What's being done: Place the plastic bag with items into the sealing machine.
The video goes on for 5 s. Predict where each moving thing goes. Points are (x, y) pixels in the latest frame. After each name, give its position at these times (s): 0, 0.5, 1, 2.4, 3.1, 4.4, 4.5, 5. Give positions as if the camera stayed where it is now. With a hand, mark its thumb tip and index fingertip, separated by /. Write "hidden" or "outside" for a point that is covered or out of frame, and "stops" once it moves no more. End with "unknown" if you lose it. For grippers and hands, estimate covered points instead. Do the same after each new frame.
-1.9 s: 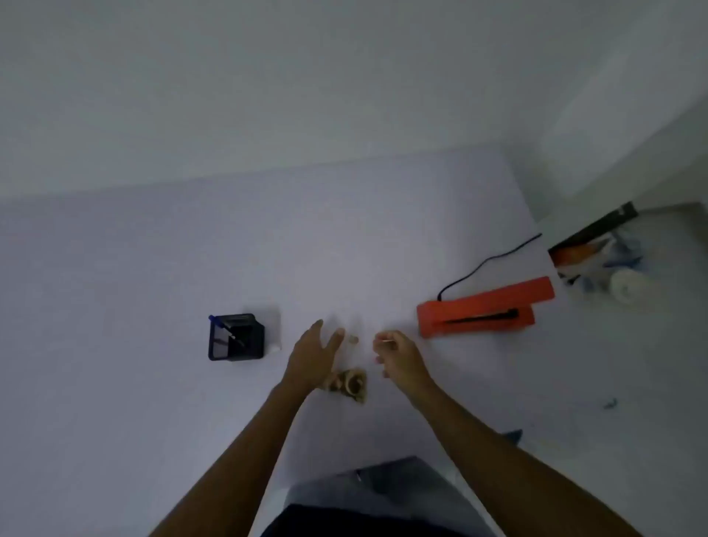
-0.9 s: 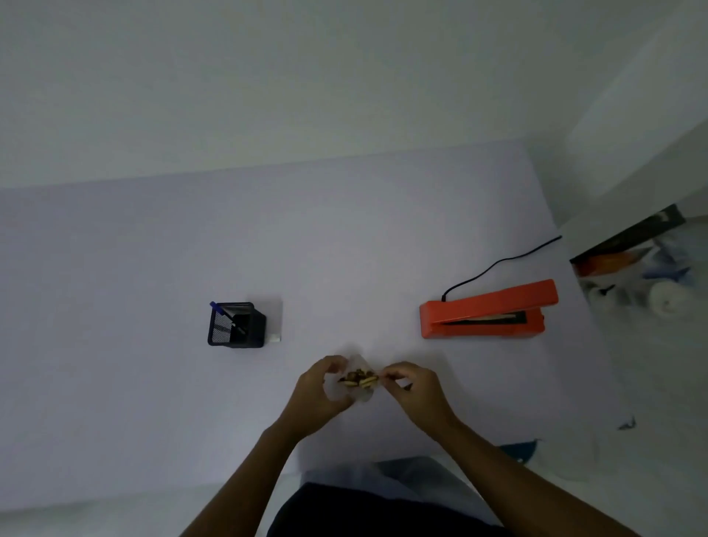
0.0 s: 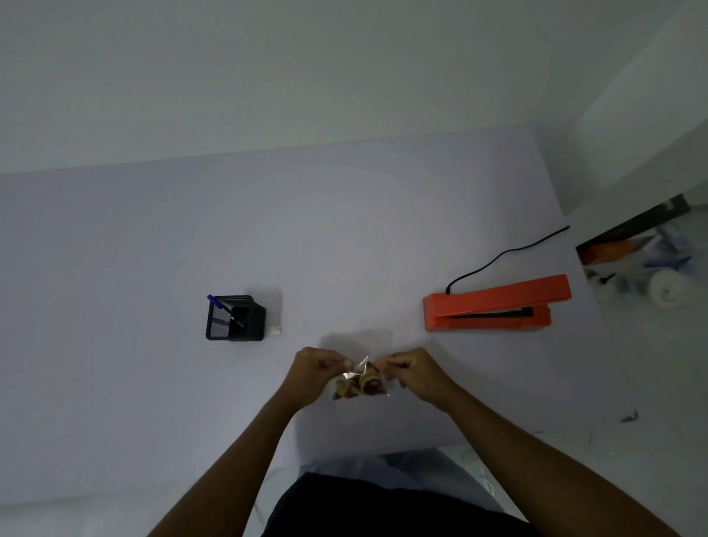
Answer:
clear plastic bag with brownish items: (361, 376) (361, 368) (364, 373) (357, 364) (378, 345) (368, 337) stops
left hand: (348, 364)/(352, 366) (341, 358)/(344, 362) (345, 367)/(345, 365) (341, 355)/(334, 355) (382, 372)/(365, 352) (407, 400)/(385, 351) stops
right hand: (382, 364)/(374, 363) (381, 360)/(375, 358) (385, 363)/(383, 367) (375, 361)/(388, 373) (391, 349)/(396, 368) (385, 299)/(371, 307) (380, 301)/(365, 309) (379, 291)/(366, 296)

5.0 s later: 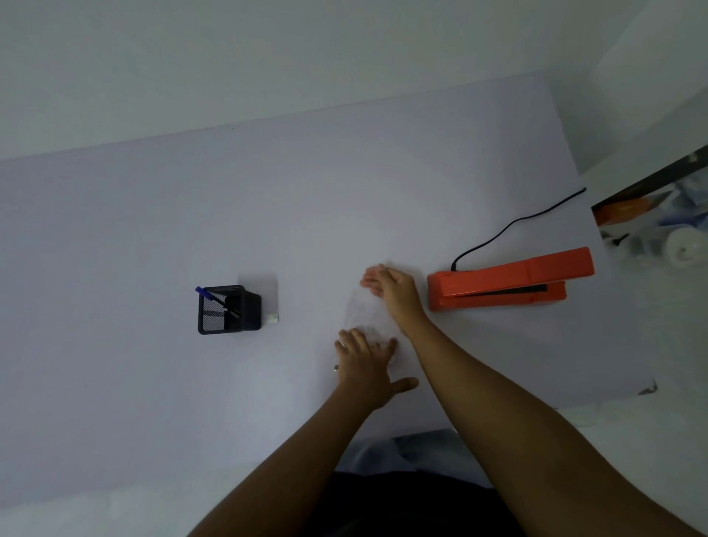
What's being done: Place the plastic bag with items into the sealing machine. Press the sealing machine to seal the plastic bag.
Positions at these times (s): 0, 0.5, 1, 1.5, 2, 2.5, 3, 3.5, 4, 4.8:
clear plastic bag with brownish items: (368, 317) (367, 318) (374, 323) (364, 320) (356, 361) (372, 375) (481, 361) (513, 330) (515, 333) (509, 331)
left hand: (417, 382)/(389, 334) (416, 382)/(389, 332) (415, 382)/(390, 335) (415, 383)/(388, 332) (358, 349)/(335, 312) (356, 352)/(366, 360) (464, 335)/(469, 341) (494, 303)/(496, 318) (487, 300)/(487, 307) (485, 298)/(484, 307)
right hand: (380, 271)/(367, 277) (394, 304)/(381, 309) (415, 323)/(418, 308) (380, 329)/(384, 321) (373, 345)/(375, 342) (406, 355)/(398, 353) (505, 333)/(493, 344) (533, 312)/(524, 316) (532, 304)/(526, 312) (528, 299)/(521, 311)

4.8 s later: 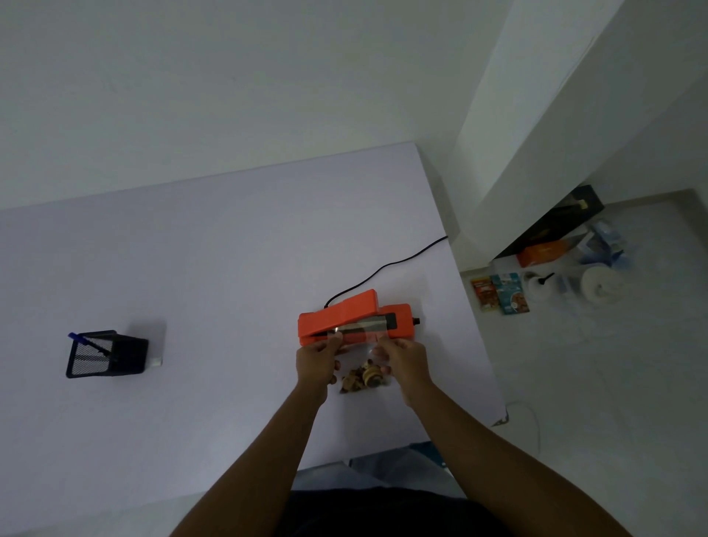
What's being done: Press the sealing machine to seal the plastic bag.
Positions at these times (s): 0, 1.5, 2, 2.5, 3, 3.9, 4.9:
right hand: (379, 336)/(377, 347) (400, 327)/(394, 349) (381, 288)/(392, 285) (396, 298)/(410, 293) (407, 306)/(423, 310) (406, 307)/(420, 312) (406, 305)/(414, 318)

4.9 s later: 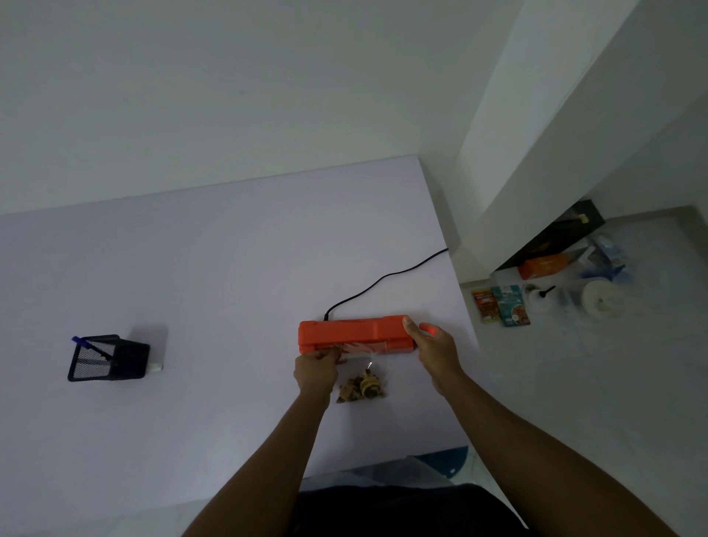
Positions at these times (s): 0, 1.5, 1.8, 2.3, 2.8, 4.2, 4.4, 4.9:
left hand: (336, 349)/(336, 363) (337, 348)/(336, 362) (337, 349)/(336, 364) (339, 342)/(334, 355) (336, 343)/(331, 352) (328, 341)/(339, 350) (328, 343)/(337, 352) (331, 338)/(338, 343)
right hand: (407, 316)/(414, 329) (406, 318)/(414, 347) (404, 315)/(418, 341) (365, 300)/(372, 302) (397, 347)/(400, 316) stops

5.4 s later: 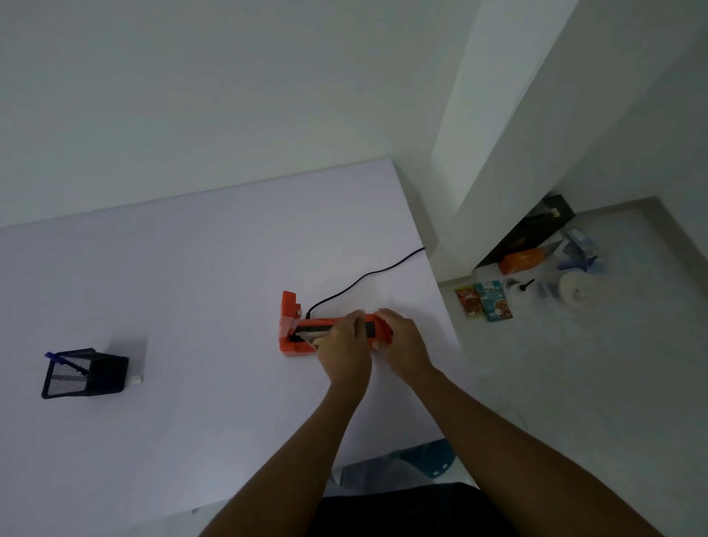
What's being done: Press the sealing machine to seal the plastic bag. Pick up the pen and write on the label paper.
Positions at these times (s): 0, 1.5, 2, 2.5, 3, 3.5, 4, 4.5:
clear plastic bag with brownish items: (314, 341) (201, 421) (161, 401) (38, 409) stops
blue marker pen: (66, 363) (66, 363) (66, 363) (66, 363) (67, 364) (83, 336) (97, 359) (151, 349)
blue pen cap: hidden hidden hidden hidden hidden (59, 364) (114, 340) (5, 407)
left hand: (360, 319)/(361, 316) (201, 396)/(207, 398) (189, 387)/(188, 388) (85, 368)/(87, 374) (49, 380)/(57, 391) (21, 374)/(32, 382) (30, 384)/(38, 399) (11, 396)/outside
right hand: (373, 344)/(372, 319) (260, 407)/(257, 403) (226, 381)/(237, 384) (159, 355)/(155, 355) (67, 374)/(69, 372) (91, 342)/(74, 325) (86, 342)/(66, 369) (142, 349)/(134, 357)

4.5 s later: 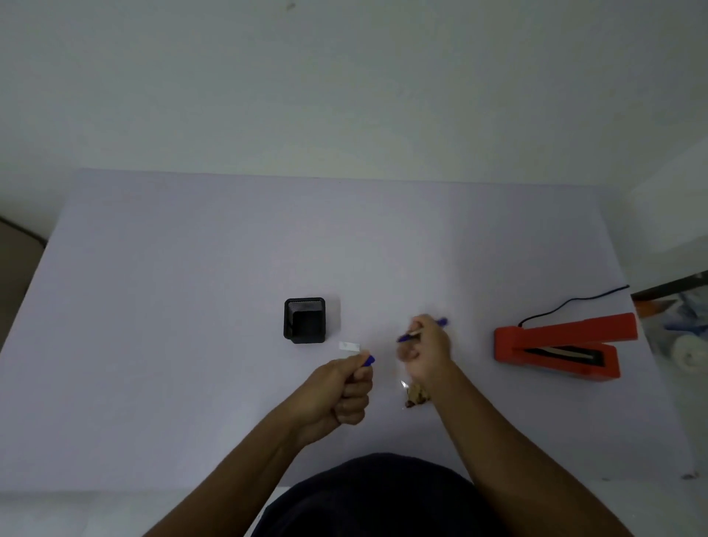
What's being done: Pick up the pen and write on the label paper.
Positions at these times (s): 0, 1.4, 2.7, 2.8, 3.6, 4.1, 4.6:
blue marker pen: (423, 330) (394, 338) (366, 359) stops
blue pen cap: (368, 361) (300, 364) stops
left hand: (365, 351)/(357, 380) (338, 360)/(343, 345) (342, 374)/(346, 359) stops
right hand: (407, 327)/(415, 335) (381, 324)/(371, 337) (351, 348)/(349, 359) stops

